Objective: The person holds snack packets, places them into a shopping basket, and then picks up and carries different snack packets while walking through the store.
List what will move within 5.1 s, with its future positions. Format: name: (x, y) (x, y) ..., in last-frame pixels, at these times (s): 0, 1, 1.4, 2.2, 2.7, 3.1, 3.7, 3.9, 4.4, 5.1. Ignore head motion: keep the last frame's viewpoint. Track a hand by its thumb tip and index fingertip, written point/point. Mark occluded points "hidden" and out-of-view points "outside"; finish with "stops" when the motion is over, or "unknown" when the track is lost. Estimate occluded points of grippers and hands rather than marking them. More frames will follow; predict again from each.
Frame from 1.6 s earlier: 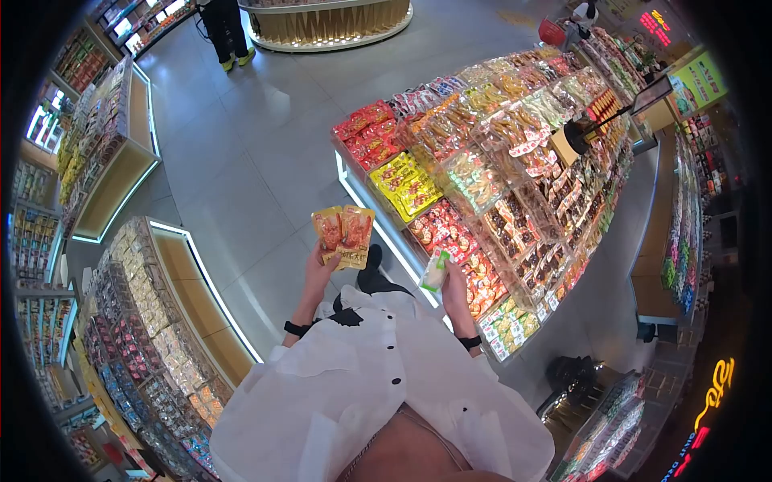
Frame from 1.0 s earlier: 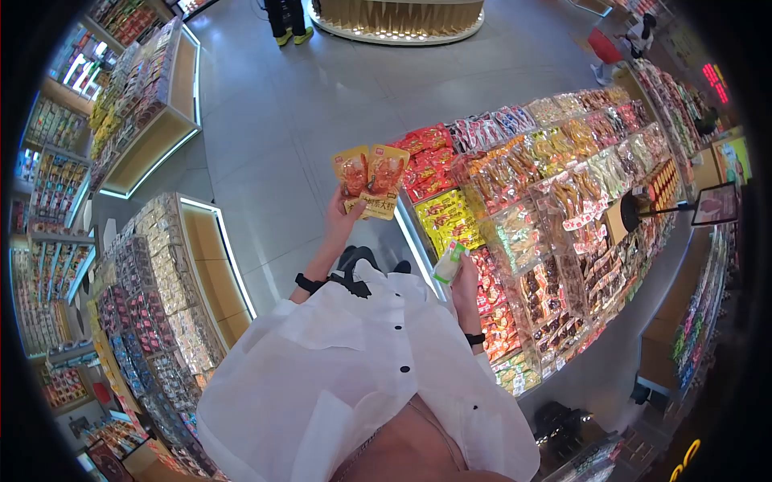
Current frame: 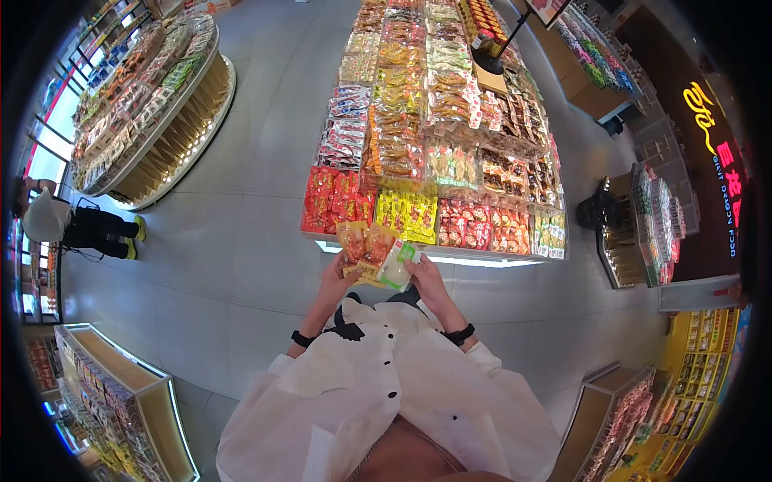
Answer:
bunch of yellow-orange snack packets: (365, 248) (506, 271) (543, 291) (588, 284) (609, 296) (627, 291) (651, 275) (660, 268) (670, 271) (667, 286)
green and white snack packet: (398, 264) (497, 295) (529, 311) (584, 299) (598, 306) (618, 302) (632, 317) (643, 316) (649, 311) (661, 317)
left hand: (360, 269)/(352, 248) (493, 291)/(493, 263) (528, 305)/(536, 286) (581, 284)/(582, 275) (604, 292)/(605, 288) (623, 291)/(624, 285) (649, 277)/(650, 270) (657, 271)/(658, 265) (668, 271)/(668, 267) (667, 285)/(666, 281)
right hand: (408, 262)/(405, 255) (508, 294)/(505, 285) (537, 314)/(534, 308) (590, 304)/(585, 302) (602, 312)/(599, 311) (620, 306)/(617, 304) (635, 320)/(631, 320) (645, 318)/(642, 318) (651, 313)/(648, 315) (661, 321)/(660, 320)

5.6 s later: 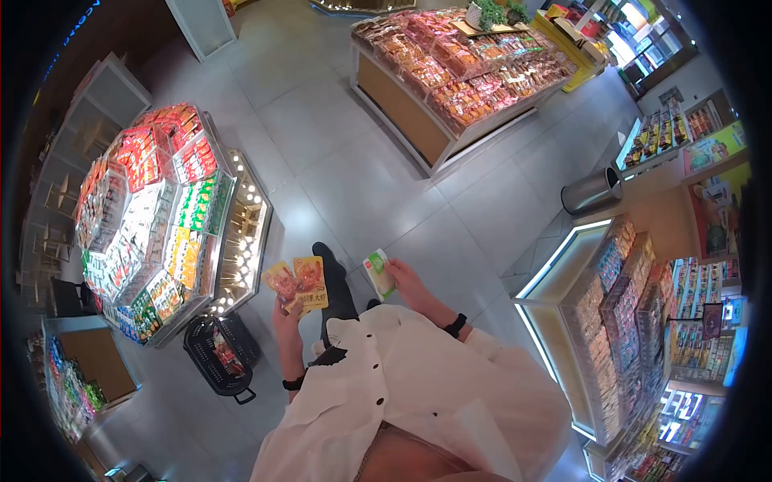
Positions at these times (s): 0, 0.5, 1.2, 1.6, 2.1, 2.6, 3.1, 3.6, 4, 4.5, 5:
bunch of yellow-orange snack packets: (298, 283) (276, 148) (241, 117) (233, 119) (213, 95) (191, 103) (181, 102) (195, 92) (195, 89) (194, 78) (195, 67)
green and white snack packet: (380, 274) (352, 164) (330, 93) (290, 50) (259, 60) (221, 59) (202, 56) (198, 60) (199, 55) (201, 49) (216, 30)
left hand: (299, 302)/(288, 289) (271, 162)/(267, 151) (245, 123)/(232, 125) (240, 121)/(228, 128) (218, 95)/(207, 105) (196, 101)/(186, 115) (189, 96)/(180, 111) (204, 83)/(198, 97) (205, 80)/(199, 94) (203, 71)/(195, 84) (202, 63)/(192, 74)
right hand: (386, 263)/(378, 265) (354, 167)/(354, 163) (329, 91)/(327, 92) (292, 46)/(290, 52) (260, 55)/(259, 59) (221, 58)/(219, 61) (201, 52)/(201, 57) (198, 57)/(197, 63) (200, 52)/(200, 57) (199, 45)/(198, 51) (220, 27)/(215, 32)

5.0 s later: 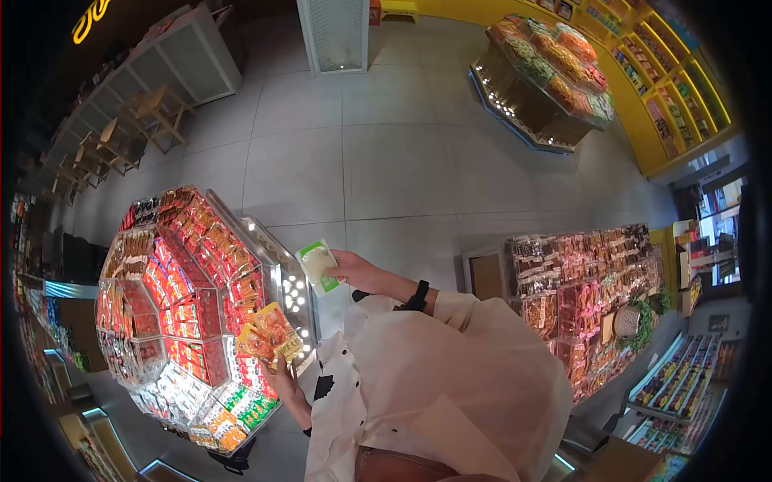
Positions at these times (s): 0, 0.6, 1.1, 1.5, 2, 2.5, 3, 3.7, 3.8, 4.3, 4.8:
bunch of yellow-orange snack packets: (269, 335) (347, 294) (409, 247) (504, 162) (499, 116) (552, 107) (573, 84) (606, 87) (614, 90) stops
green and white snack packet: (318, 266) (442, 324) (482, 298) (519, 262) (551, 178) (567, 170) (600, 121) (618, 147) (616, 154) (639, 142) (645, 132)
left hand: (282, 355)/(262, 347) (338, 317)/(328, 293) (401, 270)/(395, 245) (498, 176)/(489, 156) (492, 123)/(488, 114) (547, 106)/(545, 102) (572, 85)/(567, 81) (603, 86)/(601, 83) (613, 89)/(611, 88) (620, 92)/(616, 88) (618, 95)/(615, 93)
right hand: (327, 271)/(316, 259) (440, 330)/(441, 321) (492, 296)/(483, 289) (521, 264)/(519, 258) (551, 179)/(549, 179) (572, 174)/(568, 174) (603, 123)/(602, 127) (620, 147)/(619, 151) (619, 154)/(617, 158) (641, 144)/(640, 146) (648, 133)/(647, 135)

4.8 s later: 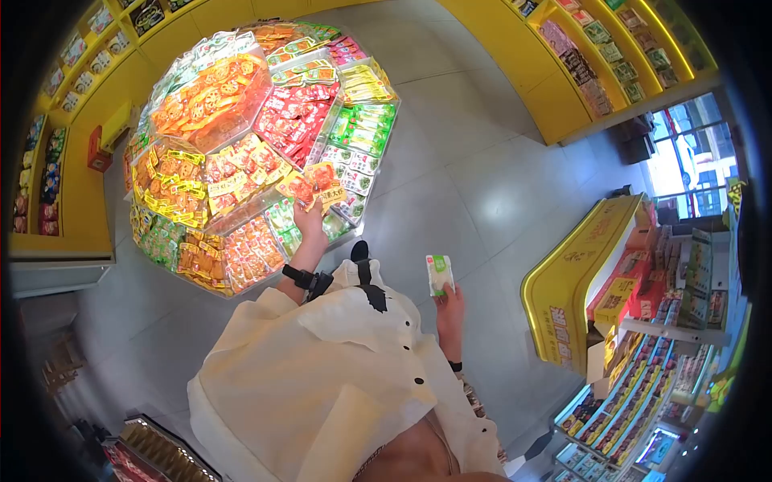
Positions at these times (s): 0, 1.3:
bunch of yellow-orange snack packets: (312, 187) (350, 102)
green and white snack packet: (440, 275) (461, 88)
left hand: (319, 196)/(309, 191) (369, 109)/(351, 112)
right hand: (447, 285)/(448, 279) (472, 87)/(467, 87)

